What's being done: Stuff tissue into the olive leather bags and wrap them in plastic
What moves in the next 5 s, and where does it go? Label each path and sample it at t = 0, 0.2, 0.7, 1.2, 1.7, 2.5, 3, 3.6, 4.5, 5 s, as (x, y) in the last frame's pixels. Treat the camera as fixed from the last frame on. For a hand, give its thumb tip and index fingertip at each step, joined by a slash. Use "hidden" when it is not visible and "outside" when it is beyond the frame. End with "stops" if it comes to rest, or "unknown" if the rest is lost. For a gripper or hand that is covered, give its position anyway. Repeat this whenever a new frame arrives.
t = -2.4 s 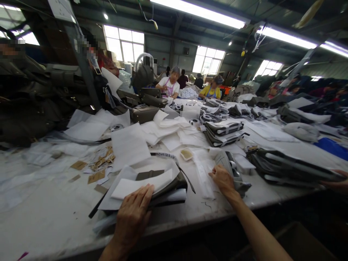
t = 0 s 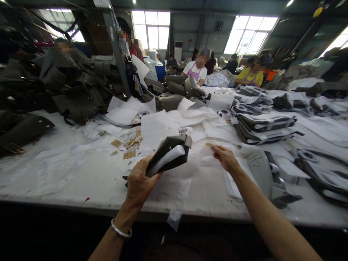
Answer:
olive leather bag with white padding: (166, 156) (167, 156) (173, 170) (174, 170) (167, 170) (167, 171) (166, 168) (163, 167) (188, 159) (167, 168)
translucent plastic strip: (179, 197) (179, 197) (186, 200) (183, 152) (183, 155) (180, 162) (178, 172) (190, 168) (194, 170) (196, 170)
left hand: (157, 168)/(153, 154) (157, 169)/(154, 155) (175, 182)/(182, 172) (175, 183)/(182, 176) (166, 184)/(173, 178) (173, 186)/(176, 177) (171, 187)/(180, 175) (174, 185)/(182, 176) (211, 186)/(208, 172) (178, 189)/(191, 184)
right hand: (212, 146)/(210, 148) (243, 136)/(245, 136) (192, 210)/(186, 206) (184, 149)/(183, 152) (183, 155)/(188, 158) (182, 160)/(184, 159) (182, 175)/(183, 179) (178, 190)/(180, 173) unknown

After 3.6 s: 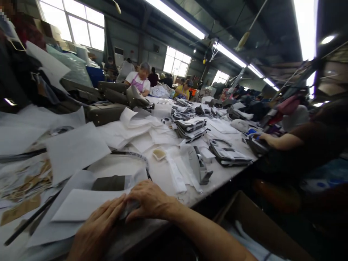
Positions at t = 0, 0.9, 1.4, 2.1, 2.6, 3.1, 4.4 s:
olive leather bag with white padding: (95, 203) (131, 178) (101, 203) (110, 203) (126, 188) (139, 177) (109, 201)
translucent plastic strip: (130, 190) (134, 190) (136, 189) (134, 214) hidden hidden (130, 204)
left hand: (115, 220)/(126, 202) (158, 197)/(154, 183) (120, 223)/(136, 207) (128, 216)/(139, 199) unknown

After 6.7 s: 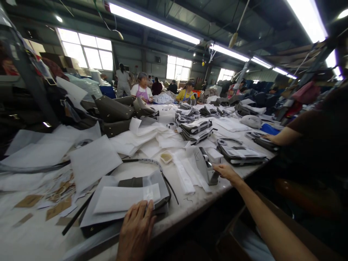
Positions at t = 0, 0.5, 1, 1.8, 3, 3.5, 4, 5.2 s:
olive leather bag with white padding: (126, 199) (127, 199) (131, 197) (127, 200) (118, 200) (143, 178) (141, 186) (137, 193)
translucent plastic strip: (148, 190) (147, 190) (148, 190) (147, 196) hidden hidden (160, 178) (160, 178)
piece of clear tape: (210, 167) (216, 164) (205, 185) (144, 201) hidden hidden hidden hidden
right hand: (213, 164)/(215, 170) (219, 162)/(220, 166) (205, 184)/(208, 189) (149, 205)/(149, 203) (144, 196)/(143, 183) (152, 201)/(151, 189) (126, 218)/(125, 190) (132, 214)/(128, 188)

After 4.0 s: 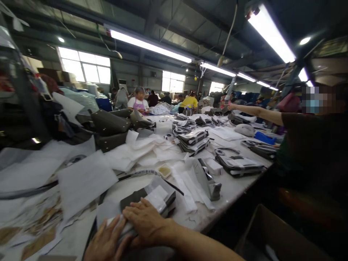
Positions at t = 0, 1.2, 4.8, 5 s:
olive leather bag with white padding: (139, 208) (134, 218) (138, 207) (135, 210)
left hand: (121, 238)/(124, 221) (92, 249)/(103, 244) unknown
right hand: (120, 252)/(121, 214) (128, 246)/(124, 212) (123, 237)/(124, 219) (120, 243)/(121, 221)

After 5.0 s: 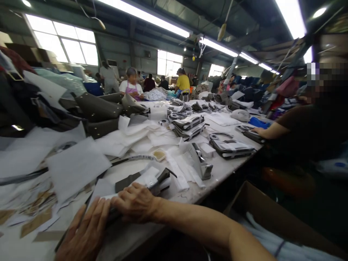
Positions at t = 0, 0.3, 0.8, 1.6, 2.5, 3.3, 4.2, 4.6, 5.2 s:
olive leather bag with white padding: (128, 191) (130, 196) (127, 204) (129, 201) (128, 203) (123, 211) (120, 201) (102, 193) (124, 181)
translucent plastic strip: (151, 180) (151, 180) (151, 180) (151, 180) (151, 180) (151, 180) (125, 200) (102, 190) (131, 171)
translucent plastic strip: hidden hidden (188, 165) (192, 166) (125, 230) (115, 217) (79, 242) (60, 251) (104, 209)
left hand: (101, 228)/(108, 203) (91, 237)/(111, 215) (89, 246)/(104, 222) (93, 245)/(106, 221) (101, 240)/(108, 224) (97, 241)/(110, 220) outside/(73, 235) (60, 258)/(52, 239) (86, 229)/(87, 206)
right hand: (116, 218)/(115, 200) (117, 232)/(114, 213) (184, 163)/(184, 165) (179, 150)/(180, 146) (92, 221)/(100, 220) (120, 183)/(119, 179) unknown

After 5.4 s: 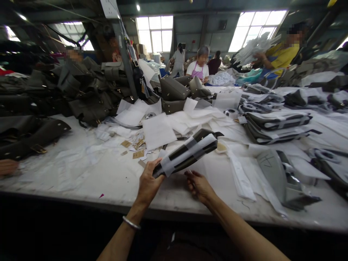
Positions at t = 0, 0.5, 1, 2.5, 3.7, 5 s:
olive leather bag with white padding: (186, 154) (182, 149) (193, 170) stops
translucent plastic strip: (195, 149) (187, 143) (211, 173) (207, 170) stops
translucent plastic strip: (169, 167) (164, 165) (187, 208) (180, 155) (173, 167) (177, 168)
left hand: (162, 173)/(162, 158) (161, 171)/(158, 158) (171, 186)/(179, 177) (172, 187)/(179, 179) (171, 186)/(178, 176) (169, 187)/(177, 175)
right hand: (185, 169)/(188, 173) (180, 177)/(185, 179) (188, 206)/(195, 213) (188, 152)/(190, 152) (184, 171)/(171, 165) (182, 182)/(180, 178)

